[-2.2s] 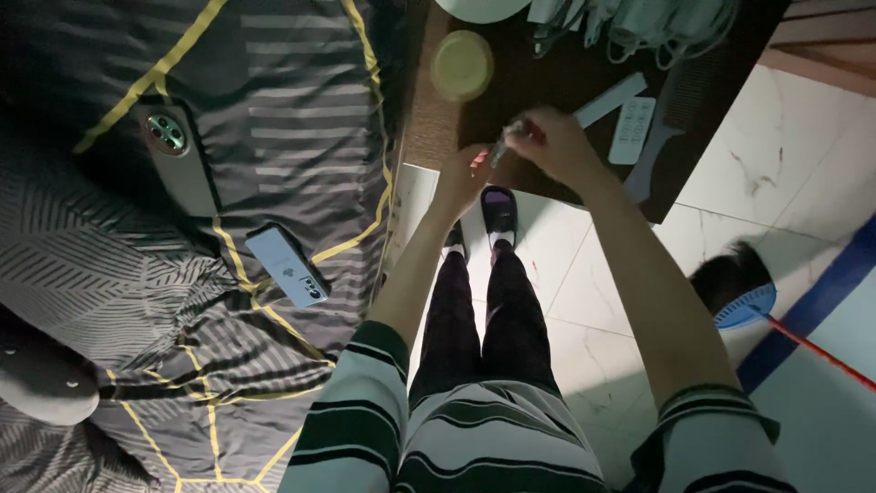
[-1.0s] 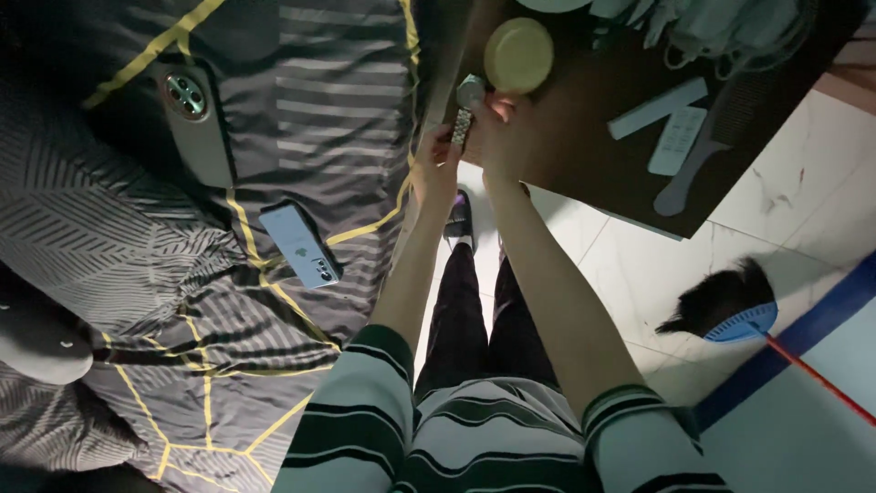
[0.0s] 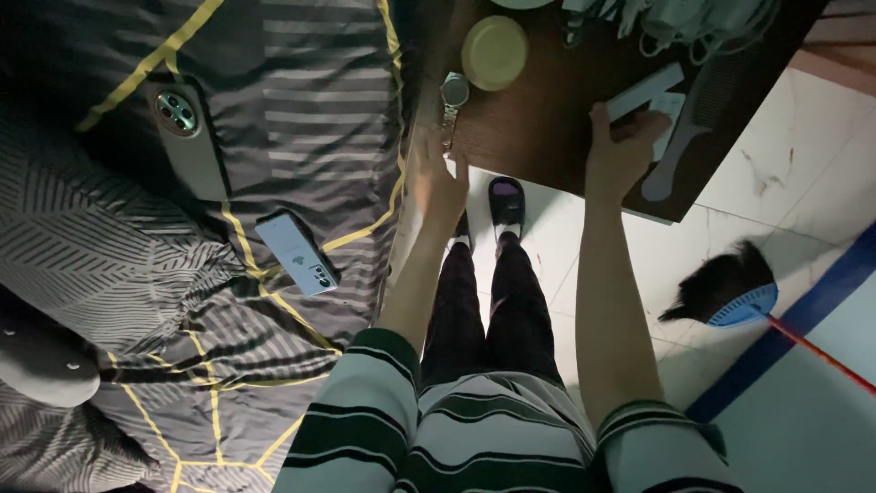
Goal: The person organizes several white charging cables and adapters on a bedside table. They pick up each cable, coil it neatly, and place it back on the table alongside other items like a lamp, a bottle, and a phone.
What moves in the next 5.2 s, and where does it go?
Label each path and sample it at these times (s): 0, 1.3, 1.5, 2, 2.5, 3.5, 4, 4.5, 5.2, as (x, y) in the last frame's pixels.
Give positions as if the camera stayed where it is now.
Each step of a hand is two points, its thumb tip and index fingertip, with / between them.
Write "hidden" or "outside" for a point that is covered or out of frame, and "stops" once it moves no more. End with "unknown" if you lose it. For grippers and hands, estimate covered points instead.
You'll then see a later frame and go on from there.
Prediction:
flat pale nail file: (641, 93) (488, 139) (484, 135) (480, 129) (479, 117) (467, 135) stops
small white remote control: (665, 120) (665, 120) (665, 120) (665, 120) (665, 120) (620, 86) hidden hidden hidden
left hand: (457, 149)/(445, 134) (486, 161)/(477, 142) (478, 150)/(474, 140) (472, 154)/(465, 141) (507, 146)/(500, 130) (589, 133)/(587, 98) outside outside (284, 278)/(271, 278)
right hand: (609, 103)/(645, 114) (473, 166)/(497, 157) (458, 157)/(486, 148) (464, 158)/(487, 135) (584, 152)/(627, 141) (609, 99)/(618, 108) unknown

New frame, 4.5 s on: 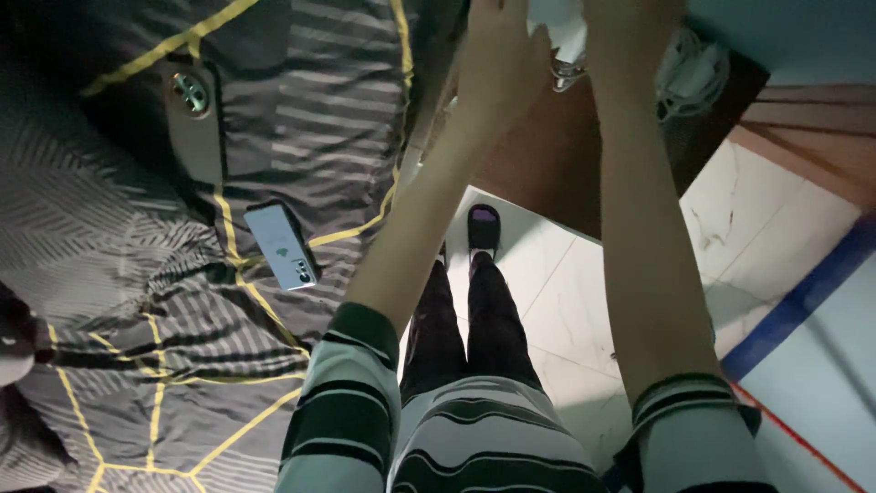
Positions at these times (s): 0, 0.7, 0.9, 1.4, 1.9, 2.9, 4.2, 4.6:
light blue smartphone: (281, 246) (281, 246) (281, 245) (291, 248) (375, 234) (521, 146) (512, 145) (512, 145)
left hand: (530, 30)/outside (266, 266)/(252, 264) (294, 275)/(269, 282) (303, 278)/(309, 289) (354, 213)/(337, 206) (482, 207)/(470, 177) (188, 167)/(166, 151) (201, 169)/(187, 149)

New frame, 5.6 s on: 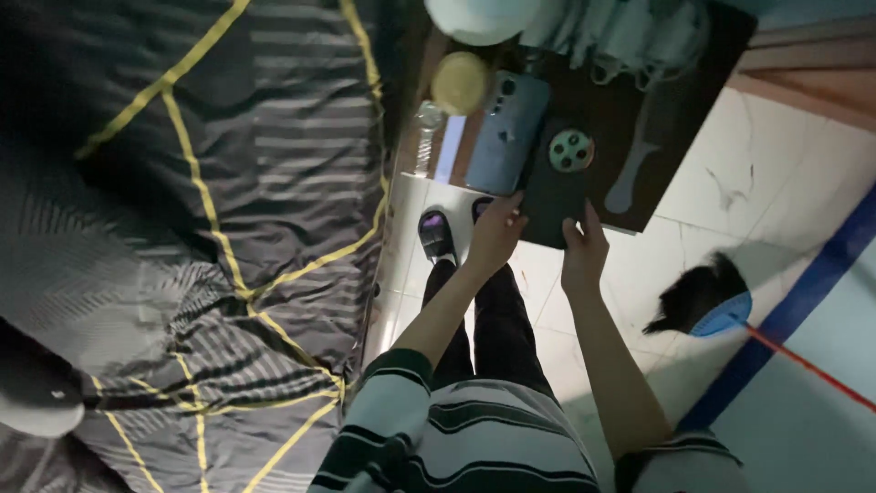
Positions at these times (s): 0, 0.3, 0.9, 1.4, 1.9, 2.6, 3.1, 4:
dark smartphone with round camera: (561, 181) (571, 158) (569, 155) (570, 151) (575, 154) (575, 154) hidden hidden
left hand: (524, 218)/(522, 195) (543, 205)/(535, 166) (541, 211)/(535, 163) (541, 211)/(534, 163) (549, 205)/(530, 160) (452, 270)/(443, 250) outside outside
right hand: (568, 218)/(586, 198) (580, 185)/(598, 171) (576, 185)/(595, 177) (613, 177)/(627, 177) (618, 179)/(640, 168) (540, 240)/(542, 226) (328, 442)/(314, 433) outside

